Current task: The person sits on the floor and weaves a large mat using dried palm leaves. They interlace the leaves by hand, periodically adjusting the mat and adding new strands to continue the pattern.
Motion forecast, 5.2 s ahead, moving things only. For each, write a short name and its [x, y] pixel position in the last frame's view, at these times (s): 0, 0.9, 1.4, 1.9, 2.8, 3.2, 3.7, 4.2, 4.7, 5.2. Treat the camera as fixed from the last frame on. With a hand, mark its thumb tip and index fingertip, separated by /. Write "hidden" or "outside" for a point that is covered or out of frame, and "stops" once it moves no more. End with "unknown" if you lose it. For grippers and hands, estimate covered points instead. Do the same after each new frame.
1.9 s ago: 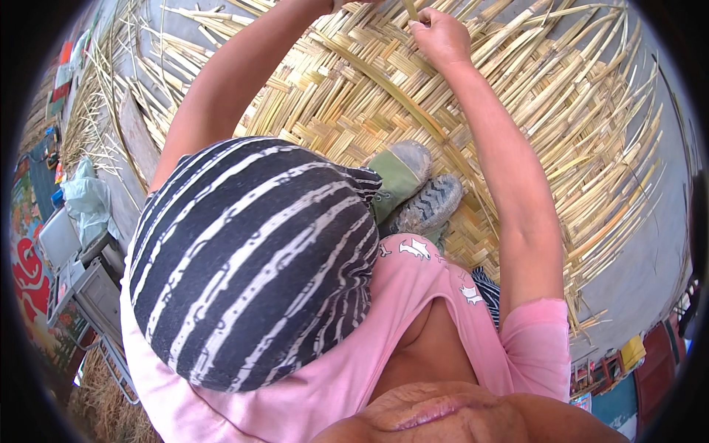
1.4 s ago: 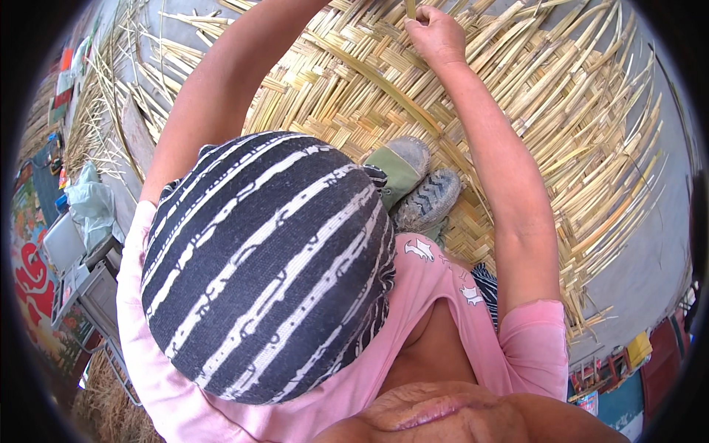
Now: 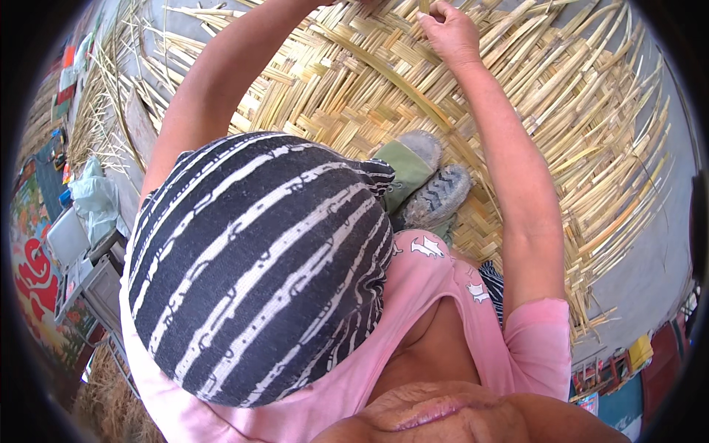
yellow-green palm leaf strip: [424, 8] [432, 6] [431, 7] [430, 8] [436, 16] [424, 4] [418, 16] [420, 16] [409, 21] [415, 15]

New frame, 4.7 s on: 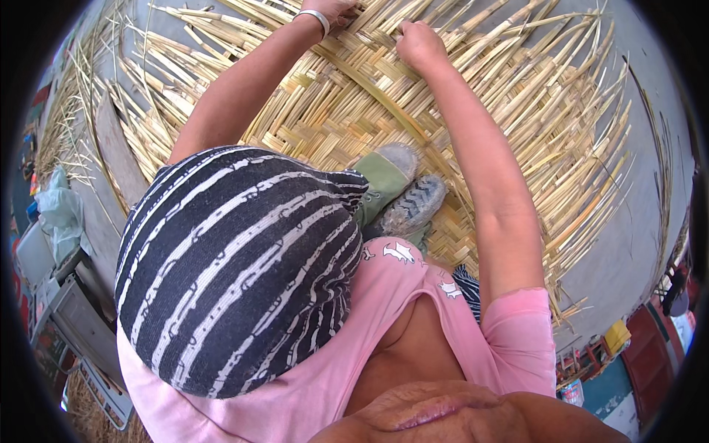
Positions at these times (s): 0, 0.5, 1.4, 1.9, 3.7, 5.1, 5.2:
yellow-green palm leaf strip: [388, 39] [393, 32] outside outside [444, 80] hidden hidden
left hand: [358, 1]/[360, 5] outside outside outside [347, 17]/[359, 4] [444, 90]/[444, 87] [443, 92]/[442, 87]
right hand: [400, 39]/[401, 34] [402, 30]/[405, 25] outside outside/[356, 4] [460, 106]/[467, 99] [482, 63]/[480, 63] [483, 58]/[482, 57]

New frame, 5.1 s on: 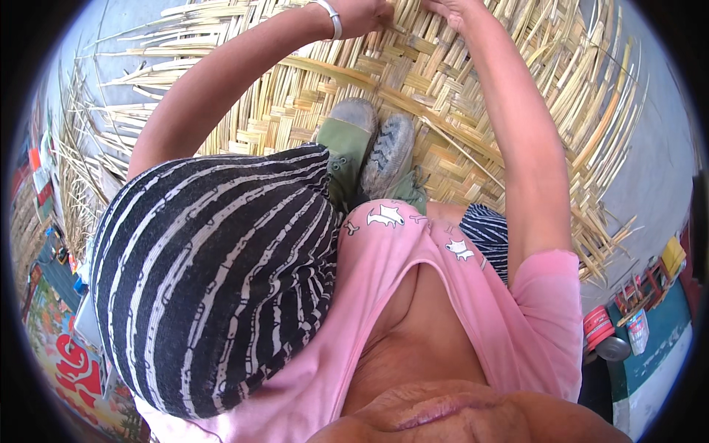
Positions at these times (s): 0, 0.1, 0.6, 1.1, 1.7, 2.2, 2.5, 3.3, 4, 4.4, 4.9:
long yellow palm leaf strip: [427, 122] [427, 122] [427, 122] [427, 122] [427, 122] [427, 122] [452, 131] [485, 138] [495, 117] [507, 105] [524, 126]
left hand: [380, 26]/[379, 23] [378, 28]/[377, 24] [372, 22]/[369, 14] [372, 1]/[368, 1] [364, 13]/[363, 8] [365, 6]/outside [429, 103]/[445, 91] [418, 110]/[403, 110] [385, 59]/[374, 61] [342, 7]/[333, 10] [311, 17]/[301, 21]
right hand: outside outside outside outside outside [465, 118]/[463, 114] [484, 149]/[468, 148] [542, 180]/[539, 175] [551, 157]/[553, 161] [572, 186]/[574, 188] [615, 221]/[618, 225]

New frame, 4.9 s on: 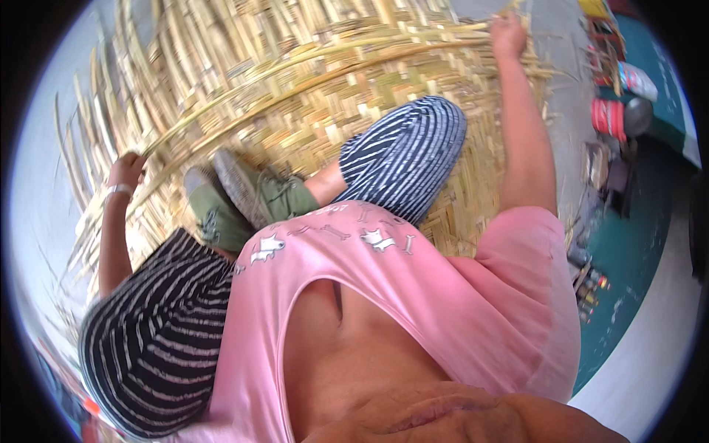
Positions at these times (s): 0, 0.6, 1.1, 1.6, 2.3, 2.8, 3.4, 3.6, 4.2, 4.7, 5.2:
long yellow palm leaf strip: [316, 52] [232, 54] [256, 31] [243, 19] [239, 15] [261, 8] outside outside [261, 6] [266, 3] [248, 19]
left hand: [142, 158]/[142, 165] [198, 80]/[197, 72] [197, 75]/[200, 71] [196, 61]/[192, 63] [205, 50]/[203, 63] [165, 27]/[186, 29] [205, 10]/[219, 16] [199, 3]/[216, 8] [218, 17]/[233, 17] [220, 4]/outside [197, 20]/[198, 13]
right hand: [489, 14]/[497, 15] [268, 45]/[271, 42] [261, 20]/[259, 25] [253, 23]/[254, 27] [242, 19]/[241, 20] [258, 9]/[255, 13] [257, 9]/[253, 15] [260, 11]/[255, 17] [260, 20]/[256, 27] [264, 28]/[260, 31] [251, 31]/[246, 29]

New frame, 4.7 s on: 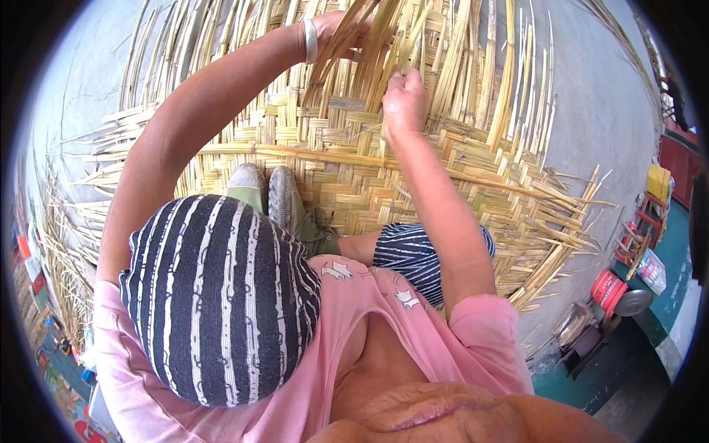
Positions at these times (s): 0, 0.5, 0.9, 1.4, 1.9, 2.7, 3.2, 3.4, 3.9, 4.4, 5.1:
long yellow palm leaf strip: [409, 49] [386, 49] [353, 54] [350, 85] [354, 83] [285, 79] [296, 65] [305, 56] [317, 55] [320, 54] [311, 72]
left hand: [377, 29]/[391, 32] [341, 15]/[346, 9] [274, 49]/[275, 41] [260, 83]/[261, 81] [269, 87]/[271, 81] [237, 93]/[241, 85] [227, 60]/[234, 54] [242, 49]/[245, 50] [272, 49]/[262, 55] [286, 48]/[280, 55] [255, 54]/[264, 44]
right hand: [393, 75]/[387, 74] [381, 70]/[377, 62] [395, 77]/[402, 82] [386, 90]/[394, 97] [390, 94]/[393, 96] [284, 93]/[288, 81] [288, 82]/[297, 78] [291, 78]/[300, 75] [296, 77]/[303, 75] [295, 77]/[304, 74] [291, 81]/[295, 65]

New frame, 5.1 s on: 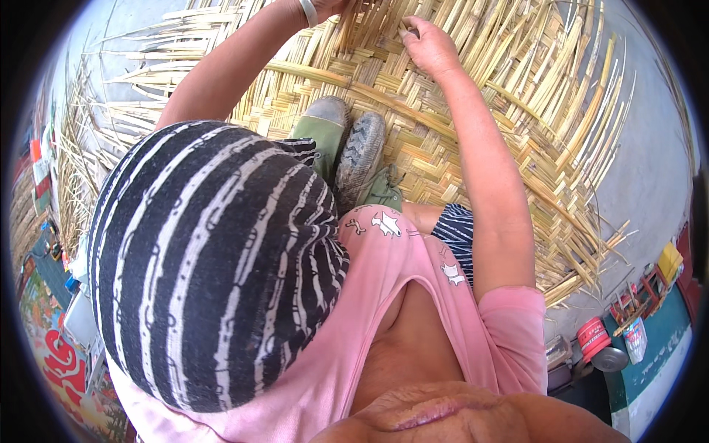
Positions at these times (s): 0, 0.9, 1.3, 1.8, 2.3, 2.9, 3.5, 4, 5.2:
long yellow palm leaf strip: [403, 31] [396, 41] [389, 44] [500, 83] [500, 83] [500, 83] [500, 83] hidden hidden
thin dried palm leaf piece: hidden hidden hidden hidden hidden [617, 233] [651, 296] [650, 234] [568, 175]
left hand: outside [332, 26]/[339, 16] [332, 13]/[335, 10] [310, 31]/[327, 13] [295, 31]/[315, 9] [286, 23]/[296, 4] [307, 14]/outside [660, 226]/[676, 247] [547, 180]/[549, 165]
right hand: [399, 32]/[405, 19] [404, 44]/[402, 31] [403, 56]/[396, 40] [429, 86]/[434, 66] [548, 108]/[546, 110] [612, 217]/[611, 215] [658, 299]/[659, 294] [634, 243]/[631, 237] [564, 172]/[563, 166]

